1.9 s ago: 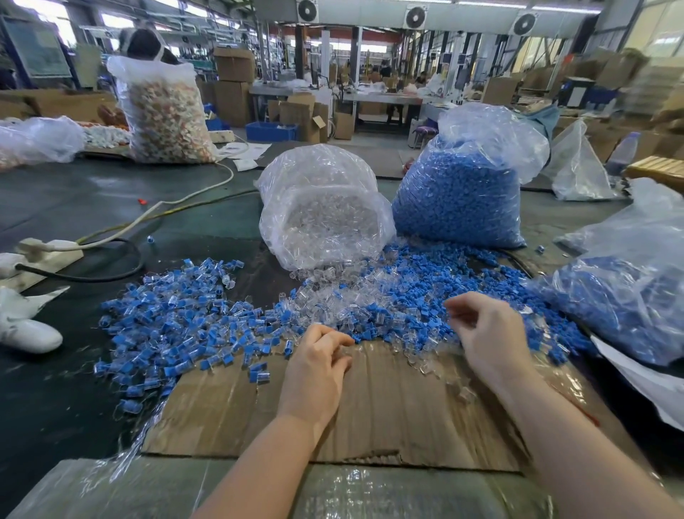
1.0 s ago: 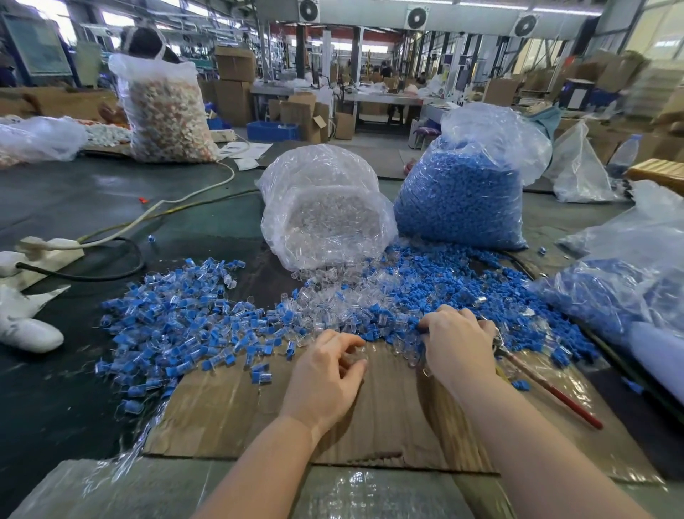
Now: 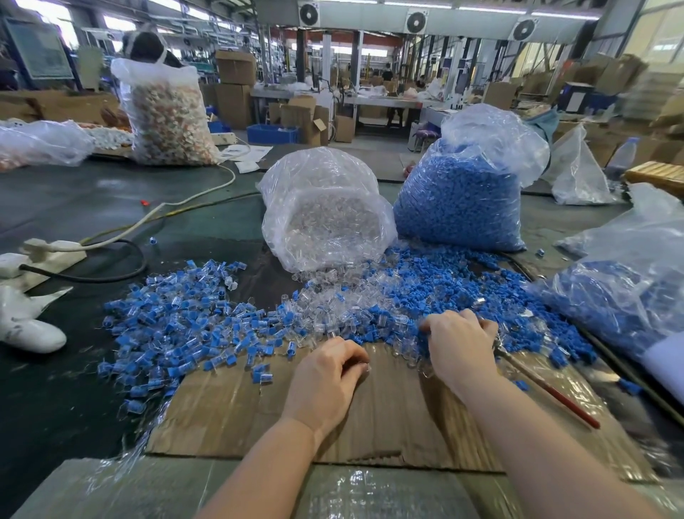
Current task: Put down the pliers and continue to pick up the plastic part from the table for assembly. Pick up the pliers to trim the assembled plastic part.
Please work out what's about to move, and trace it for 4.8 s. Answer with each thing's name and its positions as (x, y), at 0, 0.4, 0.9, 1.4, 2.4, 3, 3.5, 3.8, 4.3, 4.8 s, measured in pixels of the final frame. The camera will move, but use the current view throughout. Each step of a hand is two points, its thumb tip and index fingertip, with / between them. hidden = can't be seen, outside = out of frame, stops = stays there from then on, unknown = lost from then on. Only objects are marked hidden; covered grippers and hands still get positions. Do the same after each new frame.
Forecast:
pliers with red and yellow handles: (518, 366) (518, 366) (518, 366) (518, 366) (518, 366) (505, 362) (403, 381) (401, 386) (408, 387) (409, 387)
small blue and clear plastic part: hidden hidden (372, 362) (374, 364) (370, 365) (364, 346) (352, 335) (347, 338) (347, 334) (348, 332)
left hand: (369, 361)/(372, 353) (363, 354)/(368, 353) (364, 357)/(369, 355) (370, 362)/(375, 360) (370, 362)/(372, 357) (359, 345)/(361, 342) (348, 330)/(348, 327) (343, 331)/(344, 330) (342, 326)/(346, 326) (343, 325)/(346, 324)
right hand: (442, 328)/(420, 327) (399, 337)/(389, 332) (377, 367)/(375, 363) (370, 368)/(372, 360) (399, 357)/(405, 337) (484, 355)/(506, 361) (392, 357)/(396, 382) (387, 409)/(383, 395) (398, 399)/(381, 384) (391, 382)/(379, 370)

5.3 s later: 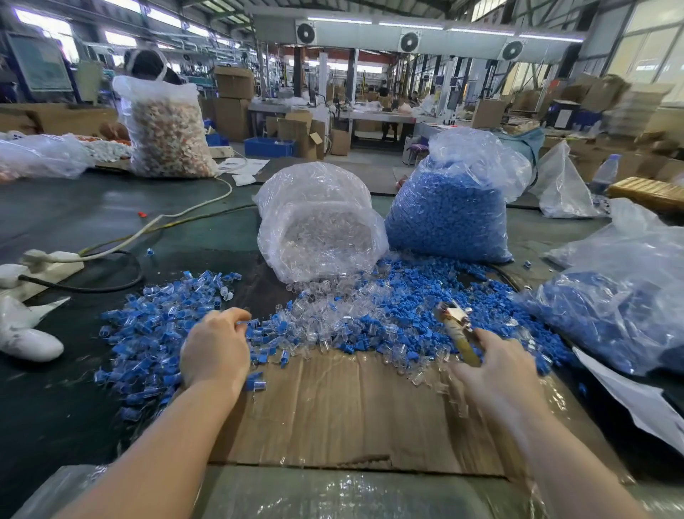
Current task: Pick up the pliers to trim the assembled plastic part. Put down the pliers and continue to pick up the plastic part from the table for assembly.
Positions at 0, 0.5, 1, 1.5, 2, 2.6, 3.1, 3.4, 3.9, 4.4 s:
pliers with red and yellow handles: (468, 345) (486, 364) stops
left hand: (240, 315)/(246, 312) (303, 333)/(305, 320) (354, 350)/(353, 320) (348, 355)/(356, 335) (350, 354)/(351, 347) (351, 353)/(354, 346) (347, 352)/(348, 341) (357, 355)/(359, 340) (392, 359)/(403, 346) (368, 358)/(373, 342)
right hand: (448, 361)/(465, 343) (460, 365)/(496, 339) (439, 338)/(438, 323) (436, 336)/(422, 336) (419, 322)/(410, 308) (416, 319)/(408, 318) (413, 326)/(404, 318) (411, 324)/(409, 318) (414, 334)/(412, 331) (387, 347)/(388, 355)

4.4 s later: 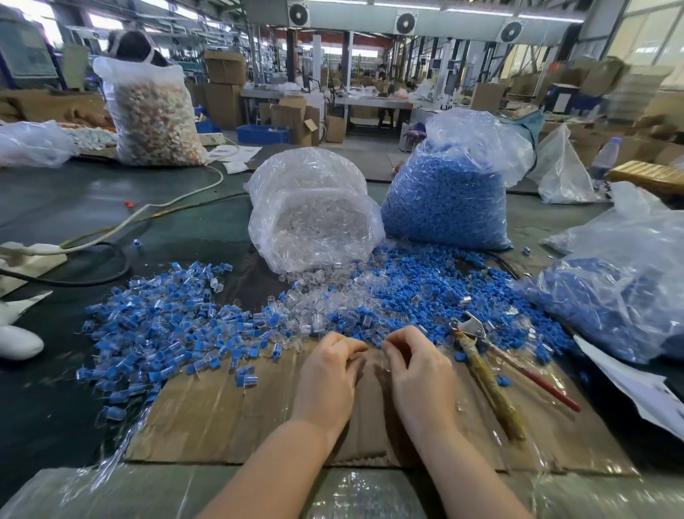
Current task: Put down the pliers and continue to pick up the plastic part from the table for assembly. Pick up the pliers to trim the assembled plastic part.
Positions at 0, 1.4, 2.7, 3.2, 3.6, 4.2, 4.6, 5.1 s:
pliers with red and yellow handles: (492, 363) (492, 363) (492, 363) (492, 363) (494, 362) (407, 364) (382, 381) (381, 386)
small blue and clear plastic part: hidden (363, 358) (360, 360) (361, 361) (360, 355) (346, 327) (339, 333) (339, 336)
left hand: (363, 350)/(368, 334) (356, 361)/(360, 358) (356, 358)/(364, 352) (357, 358)/(361, 351) (354, 355)/(359, 347) (343, 328)/(345, 324) (331, 330)/(334, 323) (330, 331)/(334, 325)
right hand: (383, 339)/(383, 347) (363, 359)/(371, 369) (356, 365)/(353, 352) (389, 351)/(399, 323) (475, 364)/(522, 348) (399, 349)/(414, 377) (386, 406)/(383, 403) (397, 411)/(378, 399)

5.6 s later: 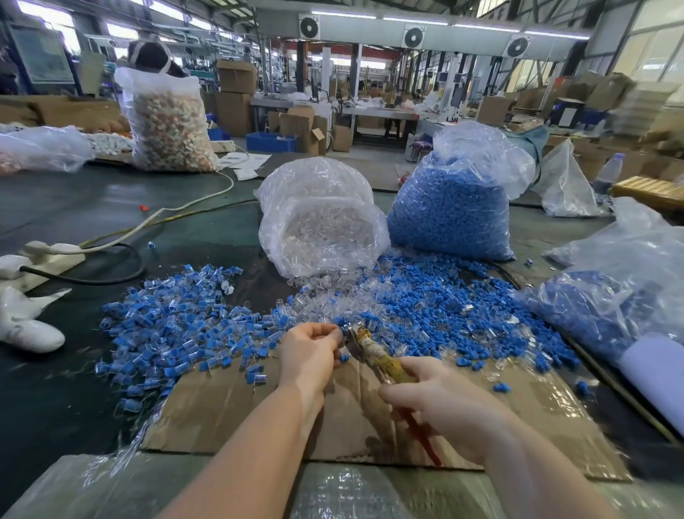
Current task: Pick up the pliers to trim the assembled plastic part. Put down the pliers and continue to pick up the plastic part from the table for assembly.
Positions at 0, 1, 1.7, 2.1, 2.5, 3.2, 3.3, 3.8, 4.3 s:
pliers with red and yellow handles: (385, 372) (494, 358) (500, 362) stops
left hand: (336, 331)/(340, 326) (361, 350)/(364, 336) (366, 355)/(367, 341) (364, 353)/(365, 341) (369, 353)/(367, 335) (336, 345)/(334, 348) (338, 346)/(336, 344) (343, 348)/(345, 342) (356, 358)/(365, 346)
right hand: (375, 396)/(373, 395) (473, 361)/(508, 338) (428, 323)/(427, 324) (428, 325)/(417, 322) (362, 346)/(358, 335) (355, 341)/(333, 335) (349, 342)/(331, 341) (343, 346)/(348, 351) (367, 361)/(370, 366)

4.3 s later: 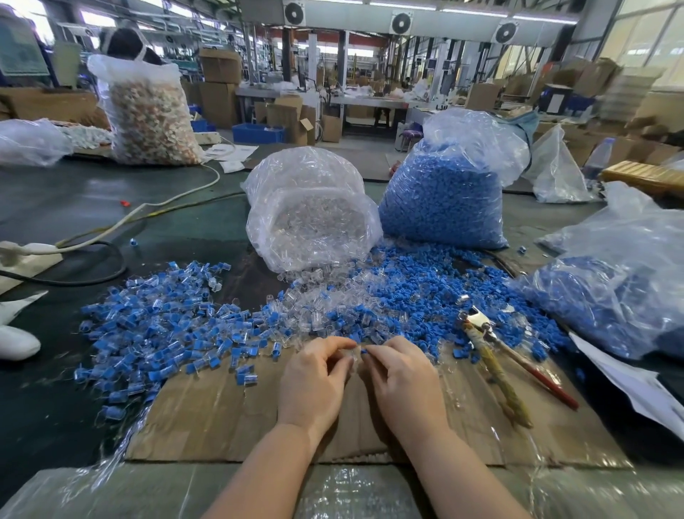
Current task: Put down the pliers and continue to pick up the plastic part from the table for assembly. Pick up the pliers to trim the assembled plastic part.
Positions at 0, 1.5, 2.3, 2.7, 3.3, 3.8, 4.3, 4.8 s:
pliers with red and yellow handles: (499, 355) (499, 355) (499, 355) (499, 355) (499, 355) (495, 351) (465, 320) (381, 348)
small blue and clear plastic part: (361, 352) hidden (358, 359) (357, 352) (354, 352) (354, 350) (349, 334) (338, 312)
left hand: (350, 354)/(359, 341) (349, 349)/(354, 346) (351, 355)/(361, 349) (352, 350)/(360, 347) (352, 351)/(358, 350) (349, 348)/(355, 343) (344, 330)/(348, 322) (332, 316)/(335, 309)
right hand: (362, 357)/(364, 361) (373, 339)/(368, 331) (359, 356)/(364, 362) (359, 351)/(360, 355) (355, 352)/(356, 342) (474, 360)/(516, 343) (456, 328)/(466, 336) (380, 352)/(382, 365)

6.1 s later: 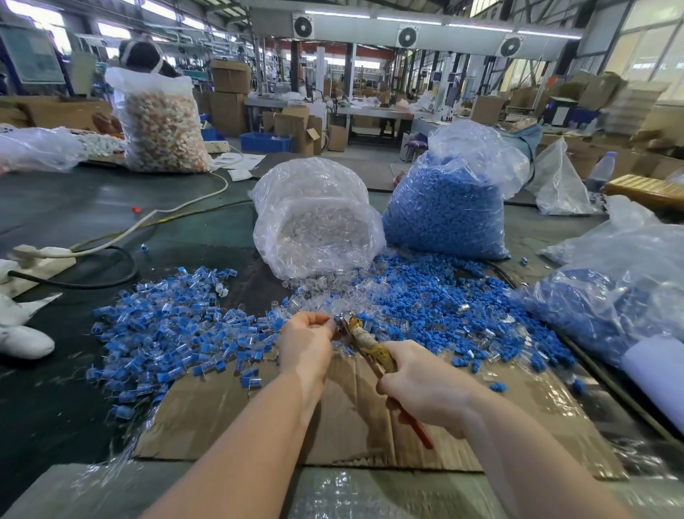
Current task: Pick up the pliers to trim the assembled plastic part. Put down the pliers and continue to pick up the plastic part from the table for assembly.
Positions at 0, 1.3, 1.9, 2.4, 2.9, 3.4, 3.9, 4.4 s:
pliers with red and yellow handles: (379, 358) (494, 351) (509, 368) stops
left hand: (330, 320)/(333, 317) (373, 346)/(379, 336) (400, 370)/(410, 344) (380, 357)/(384, 342) (365, 352)/(373, 341) (367, 356)/(374, 355) (369, 355)/(376, 354) (363, 350)/(374, 351)
right hand: (376, 375)/(375, 382) (474, 362)/(486, 332) (462, 349)/(454, 357) (420, 344)/(410, 340) (384, 358)/(380, 357) (379, 358)/(382, 366) (376, 360)/(378, 364) (369, 361)/(371, 360)

